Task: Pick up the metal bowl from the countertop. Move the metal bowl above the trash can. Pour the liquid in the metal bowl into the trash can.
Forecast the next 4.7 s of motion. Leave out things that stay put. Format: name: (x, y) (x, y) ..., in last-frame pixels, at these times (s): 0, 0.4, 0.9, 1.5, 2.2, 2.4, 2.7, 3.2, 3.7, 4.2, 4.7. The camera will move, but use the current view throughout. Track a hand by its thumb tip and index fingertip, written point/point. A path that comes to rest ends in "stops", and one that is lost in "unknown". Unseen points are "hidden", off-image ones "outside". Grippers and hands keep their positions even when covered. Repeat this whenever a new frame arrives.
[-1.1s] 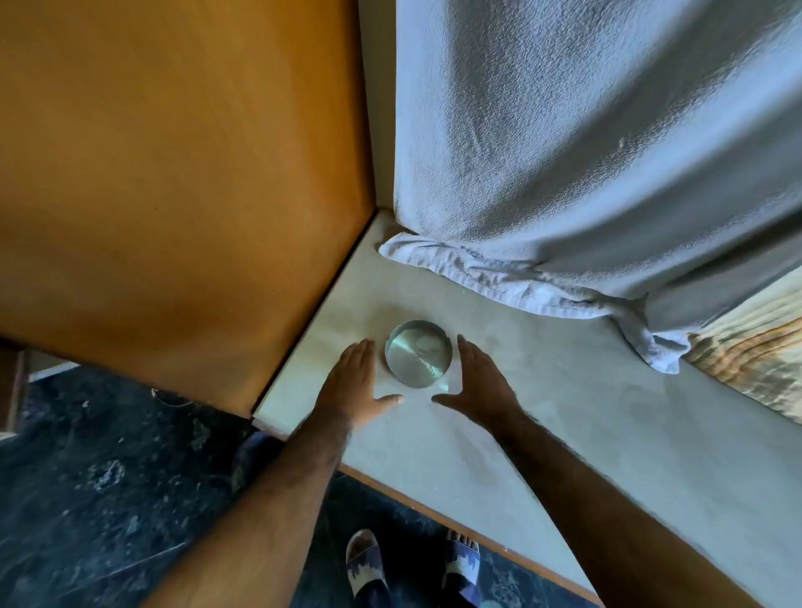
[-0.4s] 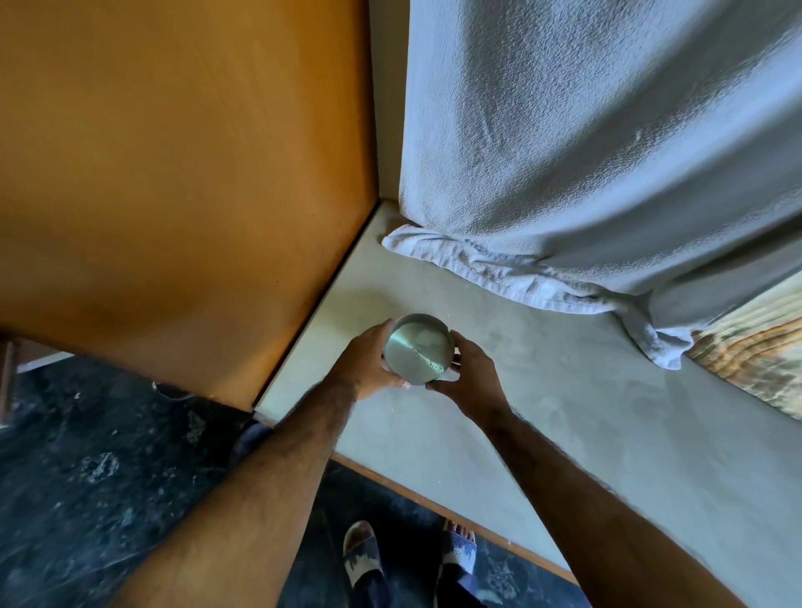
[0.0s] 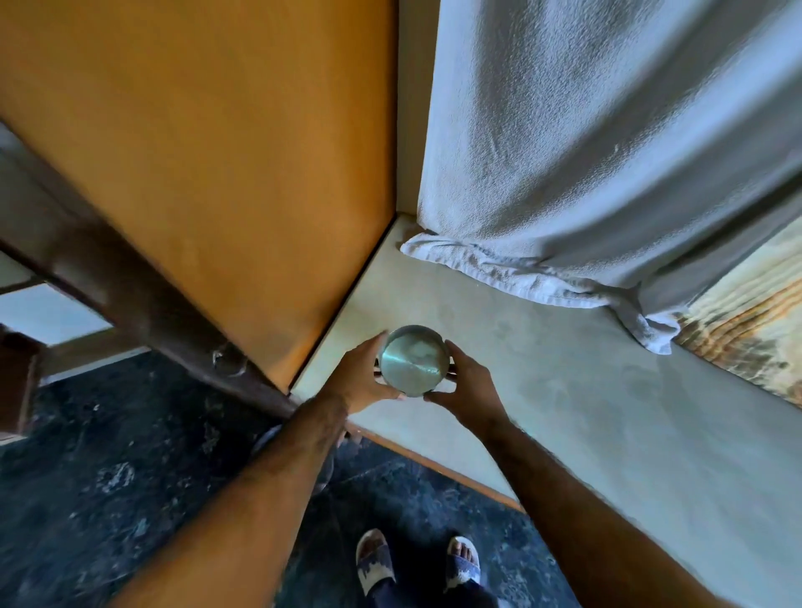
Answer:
round metal bowl: (414, 360) (382, 407) (275, 457) (221, 467) (257, 448) (270, 447) (269, 446) (267, 452) (264, 445) (268, 467) (260, 470)
left hand: (406, 399)/(389, 331) (374, 454)/(349, 377) (271, 512)/(249, 439) (204, 505)/(193, 452) (245, 462)/(240, 447) (263, 441)/(254, 451) (257, 435)/(252, 448) (254, 446)/(250, 456) (247, 442)/(243, 453) (251, 467)/(250, 468) (244, 491)/(243, 473)
right hand: (421, 400)/(440, 345) (388, 456)/(412, 384) (285, 496)/(304, 424) (243, 487)/(246, 444) (268, 456)/(279, 439) (279, 433)/(284, 442) (283, 438)/(286, 444) (282, 443)/(287, 446) (283, 435)/(285, 438) (286, 456)/(288, 456) (281, 458)/(282, 458)

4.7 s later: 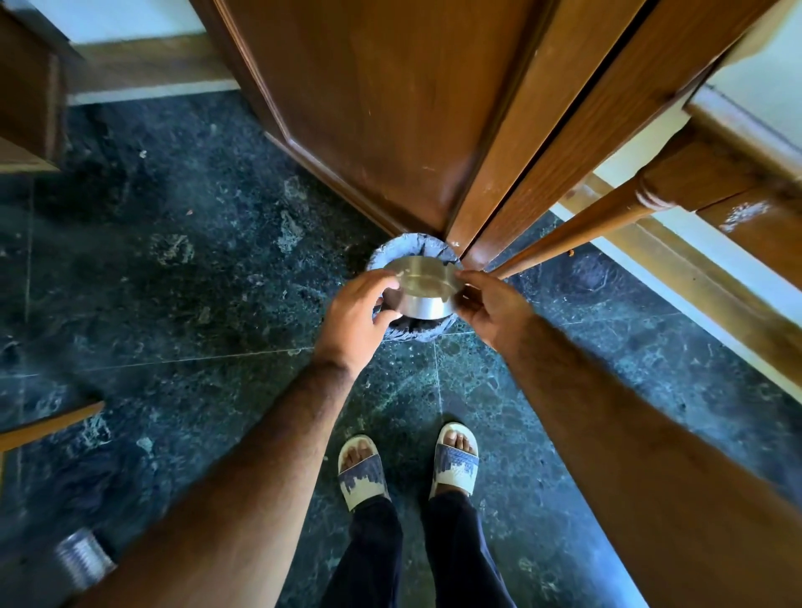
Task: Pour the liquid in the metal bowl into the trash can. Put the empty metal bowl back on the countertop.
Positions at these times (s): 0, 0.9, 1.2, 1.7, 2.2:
round metal bowl: (421, 287) (445, 239) (581, 128) outside outside
left hand: (392, 314)/(396, 284) (372, 258)/(370, 235) (458, 120)/(445, 65) outside outside
right hand: (454, 278)/(454, 279) (505, 248)/(503, 222) (734, 145)/(680, 120) outside outside

